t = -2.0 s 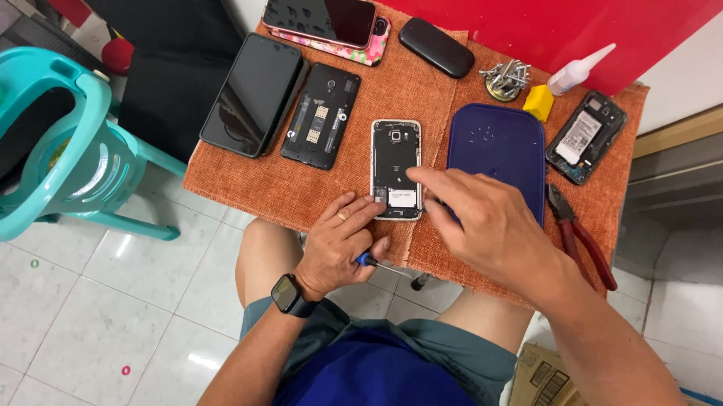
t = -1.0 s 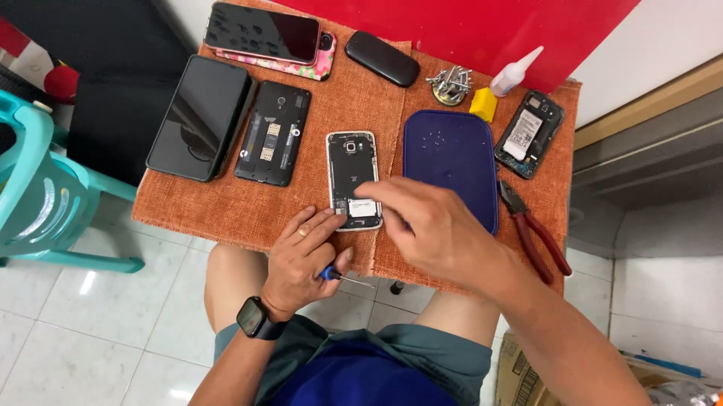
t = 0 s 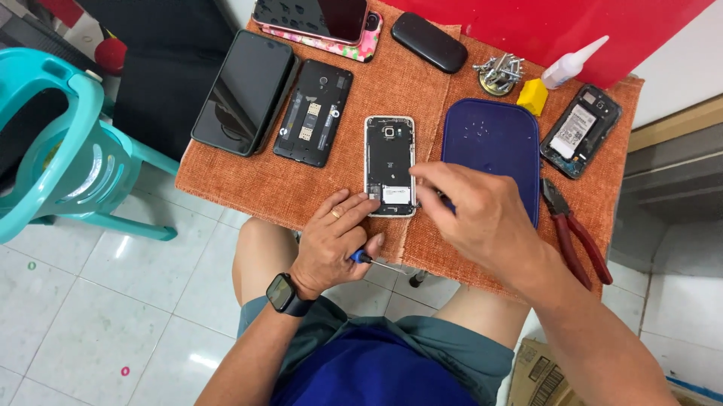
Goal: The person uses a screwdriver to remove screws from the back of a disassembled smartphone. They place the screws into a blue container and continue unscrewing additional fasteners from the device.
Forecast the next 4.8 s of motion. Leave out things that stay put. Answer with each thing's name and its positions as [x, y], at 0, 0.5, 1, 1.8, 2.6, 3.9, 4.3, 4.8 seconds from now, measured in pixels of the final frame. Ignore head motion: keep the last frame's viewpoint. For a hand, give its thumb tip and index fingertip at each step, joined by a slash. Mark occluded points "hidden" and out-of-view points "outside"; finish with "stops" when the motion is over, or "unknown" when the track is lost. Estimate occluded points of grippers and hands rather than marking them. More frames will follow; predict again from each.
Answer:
black precision screwdriver: [441, 197] [433, 199] [426, 201] [436, 197] hidden hidden hidden [437, 209]
right hand: [423, 187]/[400, 169] [422, 189]/[415, 176] [426, 200]/[400, 173] [429, 192]/[410, 170] [420, 195]/[406, 173] [427, 197]/[401, 175] stops

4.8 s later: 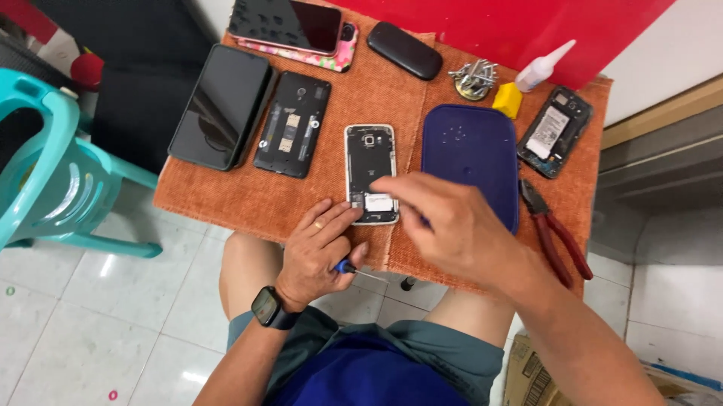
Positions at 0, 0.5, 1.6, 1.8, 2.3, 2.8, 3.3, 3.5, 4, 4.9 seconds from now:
blue-handled precision screwdriver: [352, 268] [353, 268] [354, 268] [353, 268] [353, 268] [351, 269] [352, 268] [352, 268] [354, 268] [317, 256]
black precision screwdriver: [416, 214] hidden hidden [414, 204] [414, 204] [415, 204] [415, 204] [422, 203] [419, 195] [426, 198]
left hand: [364, 244]/[345, 252] [368, 244]/[349, 249] [368, 244]/[349, 250] [367, 243]/[350, 249] [367, 243]/[350, 249] [368, 245]/[348, 251] [368, 245]/[348, 250] [367, 243]/[348, 250] [364, 242]/[347, 251] [346, 253]/[309, 266]
right hand: [406, 205]/[376, 185] [403, 202]/[374, 182] [406, 199]/[380, 178] [407, 201]/[378, 175] [400, 198]/[375, 180] [397, 202]/[370, 180] [411, 201]/[378, 176] [406, 197]/[380, 175] [403, 195]/[390, 171] [417, 194]/[396, 168]

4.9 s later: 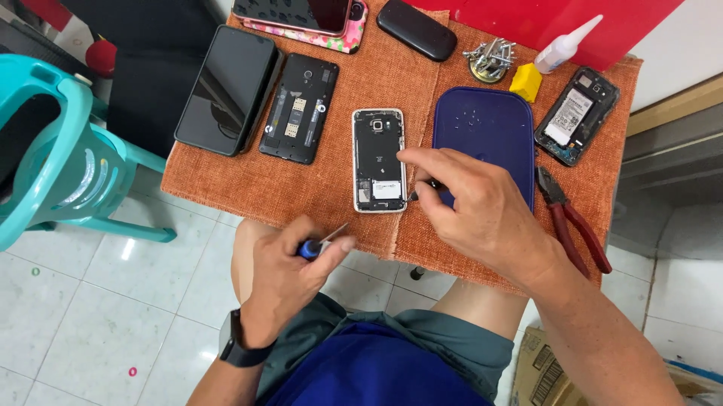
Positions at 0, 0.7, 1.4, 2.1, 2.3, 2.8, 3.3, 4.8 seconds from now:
blue-handled precision screwdriver: [320, 244] [365, 236] [362, 224] stops
left hand: [349, 242]/[312, 254] [364, 243]/[364, 226] [355, 227]/[375, 211] [358, 231]/[377, 213] [360, 231]/[377, 215] [359, 232]/[375, 215] [357, 233]/[374, 215] [359, 226]/[370, 220]
right hand: [422, 181]/[400, 154] [425, 179]/[405, 151] [430, 175]/[414, 147] [427, 179]/[411, 155] [428, 179]/[413, 156] [427, 178]/[413, 156] [425, 180]/[409, 158] [426, 173]/[413, 152]

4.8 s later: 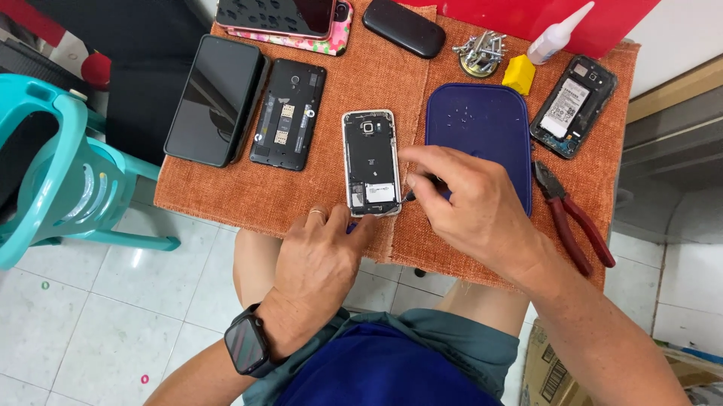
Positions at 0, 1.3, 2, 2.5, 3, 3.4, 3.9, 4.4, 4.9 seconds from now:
blue-handled precision screwdriver: [357, 226] [411, 174] [391, 141] [399, 174] [415, 149] [338, 171] [320, 191] [334, 186] [335, 187]
black precision screwdriver: [430, 184] [505, 163] [467, 114] [493, 138] [465, 140] [521, 86] [479, 184] [409, 194] [409, 190]
left hand: [352, 229]/[363, 223] [395, 184]/[411, 174] [365, 157]/[386, 148] [399, 183]/[409, 169] [409, 154]/[419, 139] [346, 178]/[343, 157] [330, 192]/[320, 183] [354, 188]/[330, 174] [352, 188]/[331, 175]
right hand: [415, 174]/[401, 154] [478, 162]/[471, 130] [453, 115]/[458, 120] [473, 146]/[461, 128] [448, 132]/[446, 132] [502, 82]/[491, 61] [512, 132]/[494, 129] [391, 164]/[391, 149] [394, 158]/[390, 154]

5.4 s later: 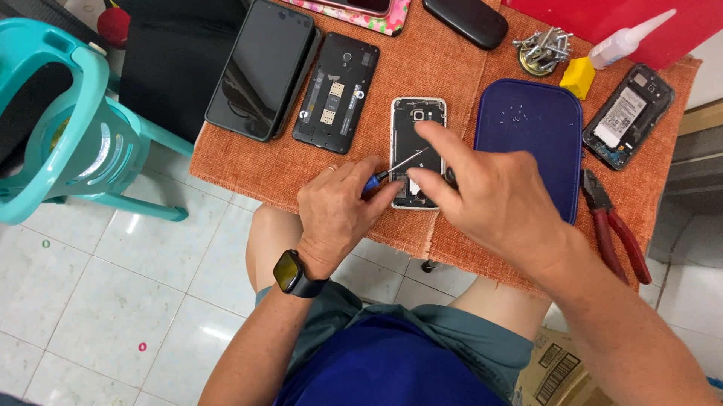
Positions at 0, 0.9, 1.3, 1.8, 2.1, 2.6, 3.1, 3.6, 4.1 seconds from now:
black precision screwdriver: [450, 177] [430, 195] [427, 193] [427, 186] [426, 187] [427, 185] [424, 190] stops
right hand: [414, 179]/[421, 135] [419, 189]/[392, 158] [408, 185]/[390, 159] [409, 194]/[389, 148] [417, 195]/[384, 151] [413, 183]/[399, 159] [416, 188]/[397, 165] [410, 199]/[382, 168] [424, 195]/[386, 165]

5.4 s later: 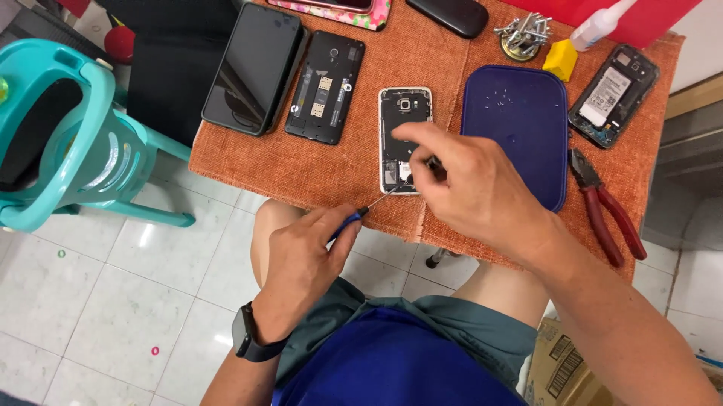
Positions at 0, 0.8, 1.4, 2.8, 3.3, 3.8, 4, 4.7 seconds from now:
left hand: [358, 224]/[355, 207] [363, 218]/[367, 203] [358, 214]/[365, 225] [354, 209]/[366, 231] [346, 209]/[358, 221] [348, 211]/[361, 209] [343, 214]/[357, 213] [362, 212]/[365, 213]

